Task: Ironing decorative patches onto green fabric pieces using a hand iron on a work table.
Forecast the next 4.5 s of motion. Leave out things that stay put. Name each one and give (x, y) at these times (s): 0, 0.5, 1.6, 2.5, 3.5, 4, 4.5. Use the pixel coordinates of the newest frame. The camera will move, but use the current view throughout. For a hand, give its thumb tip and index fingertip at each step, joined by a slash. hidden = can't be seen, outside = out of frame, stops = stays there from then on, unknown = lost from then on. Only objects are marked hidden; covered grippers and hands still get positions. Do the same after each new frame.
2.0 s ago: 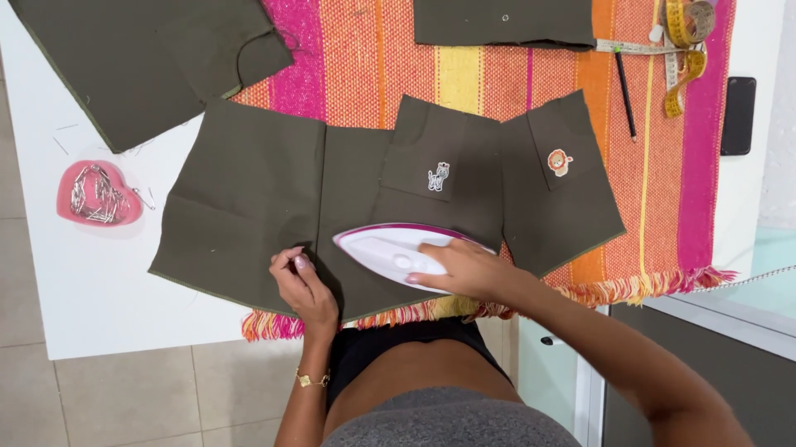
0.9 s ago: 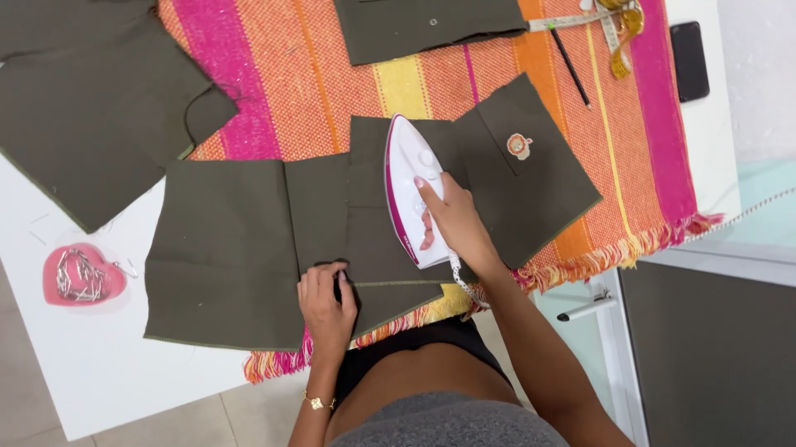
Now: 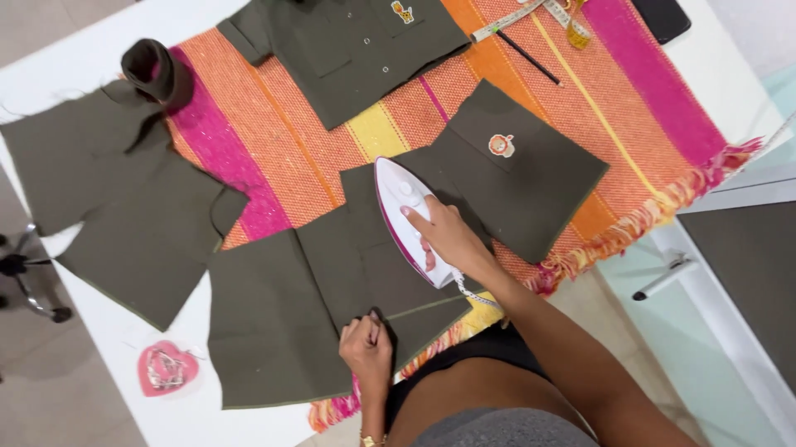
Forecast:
white and magenta iron: (419, 223) (420, 222) (421, 223) (420, 222) (420, 222) (408, 235) (401, 299)
left hand: (372, 314)/(371, 347) (373, 313)/(370, 346) (372, 313)/(369, 346) (372, 314)/(370, 346) (373, 314)/(370, 347) (360, 320)/(362, 355) (292, 357)/(307, 395)
right hand: (404, 209)/(419, 224) (407, 208)/(419, 224) (408, 208)/(419, 227) (410, 207)/(419, 227) (409, 207)/(420, 226) (398, 233)/(409, 232) (392, 321)/(401, 307)

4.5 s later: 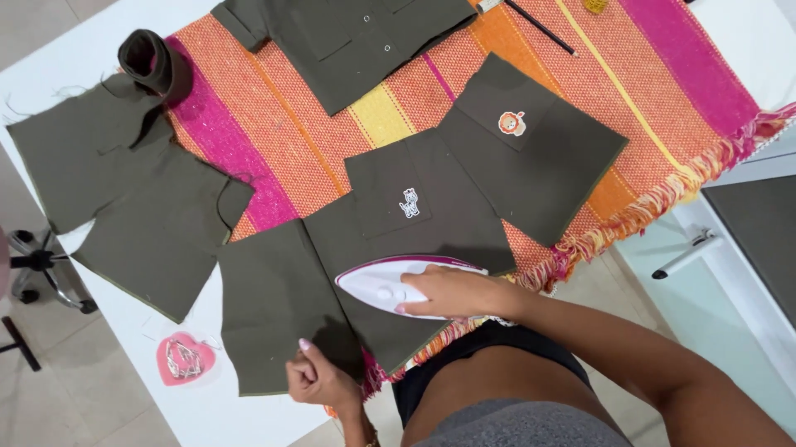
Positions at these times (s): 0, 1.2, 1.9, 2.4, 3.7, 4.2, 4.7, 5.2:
white and magenta iron: (408, 286) (583, 209) (589, 203) (582, 204) (421, 202) (406, 190) (411, 202) (409, 202)
left hand: (301, 345)/(317, 382) (411, 205)/(397, 196) (418, 197)/(405, 191) (418, 197)/(406, 194) (370, 276)/(372, 280) (364, 283)/(371, 286) (376, 286)/(390, 311) (381, 280)/(388, 310)
right hand: (400, 308)/(409, 293) (590, 219)/(594, 233) (596, 213)/(604, 227) (588, 216)/(598, 229) (410, 190)/(426, 205) (399, 176)/(417, 196) (401, 185)/(418, 204) (399, 185)/(417, 205)

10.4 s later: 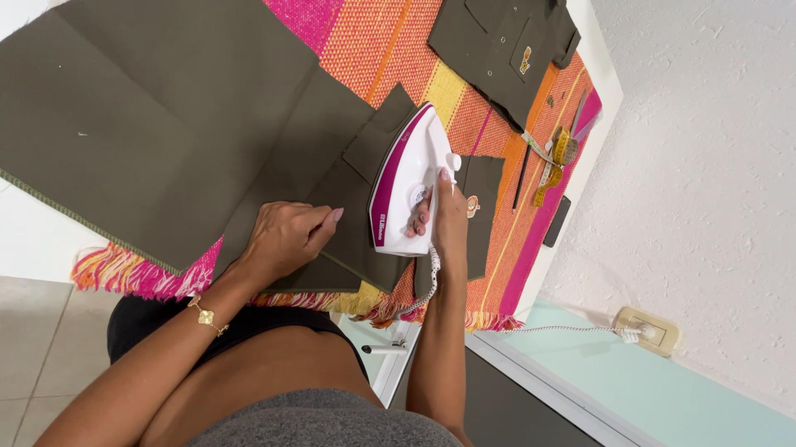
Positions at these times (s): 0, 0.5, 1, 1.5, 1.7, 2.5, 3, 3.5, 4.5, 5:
white and magenta iron: (410, 185) (410, 187) (433, 271) (559, 301) (538, 293) (526, 285) stops
green shorts panel with animal patches: (366, 183) (366, 183) (366, 183) (366, 183) (366, 183) (389, 210) (430, 146) (499, 80) stops
plain green shorts panel: (231, 147) (231, 147) (231, 147) (231, 147) (231, 147) (231, 147) (231, 147) (231, 147) (452, 239) (435, 225)
left hand: (335, 210)/(311, 236) (335, 211)/(310, 237) (337, 212)/(313, 240) (410, 209)/(420, 184) (406, 204)/(409, 177) (396, 170)/(390, 149) (412, 73)/(406, 51) outside (405, 176)/(390, 173) (377, 195)/(381, 159)
right hand: (442, 169)/(425, 195) (442, 175)/(423, 200) (454, 276)/(443, 285) (577, 302)/(565, 319) (555, 292)/(541, 306) (488, 216)/(498, 212) (516, 154)/(514, 159) (542, 109)/(566, 99) (510, 271)/(500, 257) (491, 260)/(516, 247)

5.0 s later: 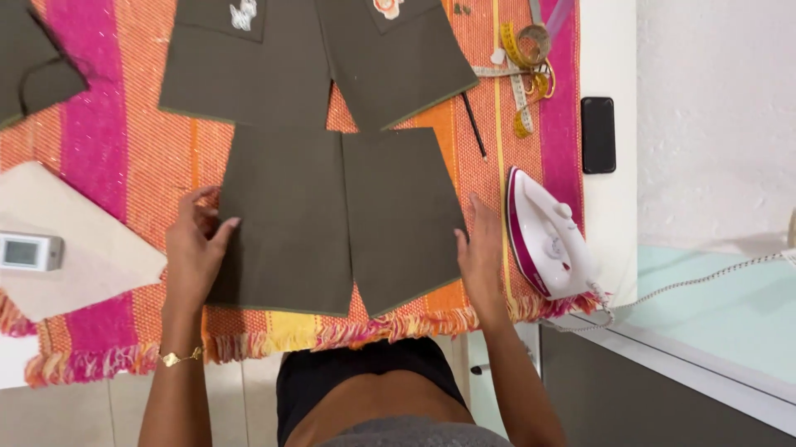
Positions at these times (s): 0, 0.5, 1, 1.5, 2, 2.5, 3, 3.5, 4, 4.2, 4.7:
white and magenta iron: (547, 236) (541, 250) (373, 210) (370, 219) (375, 246) (419, 188) (389, 199) (440, 199) (429, 230) (389, 242) (538, 239)
left hand: (237, 222)/(211, 189) (240, 196)/(215, 195) (242, 196)/(222, 200) (243, 196)/(223, 202) (243, 198)/(225, 205) (243, 197)/(224, 205) (241, 196)/(222, 204) (242, 198)/(222, 205) (240, 197)/(222, 205) (242, 197)/(223, 204) (401, 170)/(397, 124)
right hand: (462, 228)/(484, 198) (537, 250)/(549, 269) (368, 206)/(384, 223) (368, 211)/(387, 231) (372, 238)/(391, 256) (422, 184)/(431, 197) (396, 194)/(406, 209) (440, 194)/(448, 204) (433, 230)/(438, 242) (394, 241)/(408, 250) (534, 230)/(550, 244)

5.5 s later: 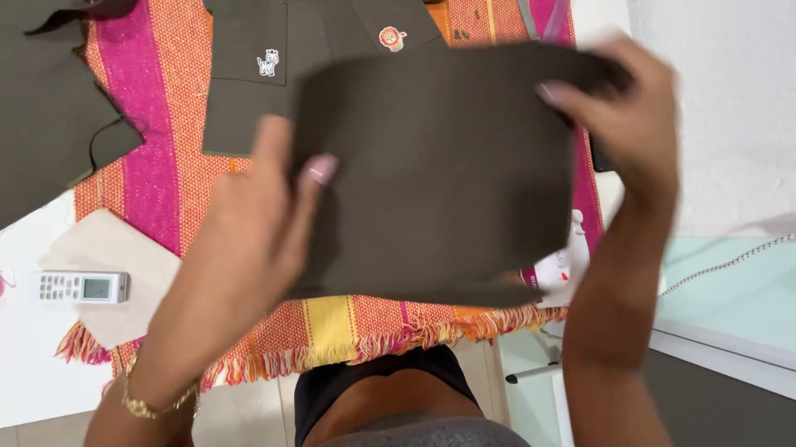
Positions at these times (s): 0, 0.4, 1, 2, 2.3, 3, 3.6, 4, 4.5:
white and magenta iron: (560, 267) (560, 267) (552, 246) (322, 265) (334, 296) (331, 312) (329, 309) (311, 281) (328, 271)
plain green shorts panel: (435, 180) (332, 218) (336, 215) stops
left hand: (327, 170)/(303, 159) (232, 193)/(226, 180) (298, 293)/(274, 292) (298, 318)/(306, 322) (279, 334)/(292, 337) (246, 357)/(279, 353) (269, 342)/(285, 344) (292, 328)/(296, 338) (290, 333)/(297, 342)
right hand: (535, 101)/(561, 75) (347, 105)/(345, 93) (561, 235)/(567, 248) (336, 269)/(344, 235) (352, 304)/(355, 266) (348, 314)/(354, 277) (346, 315)/(357, 277) (325, 278)/(335, 242) (334, 269)/(346, 234)

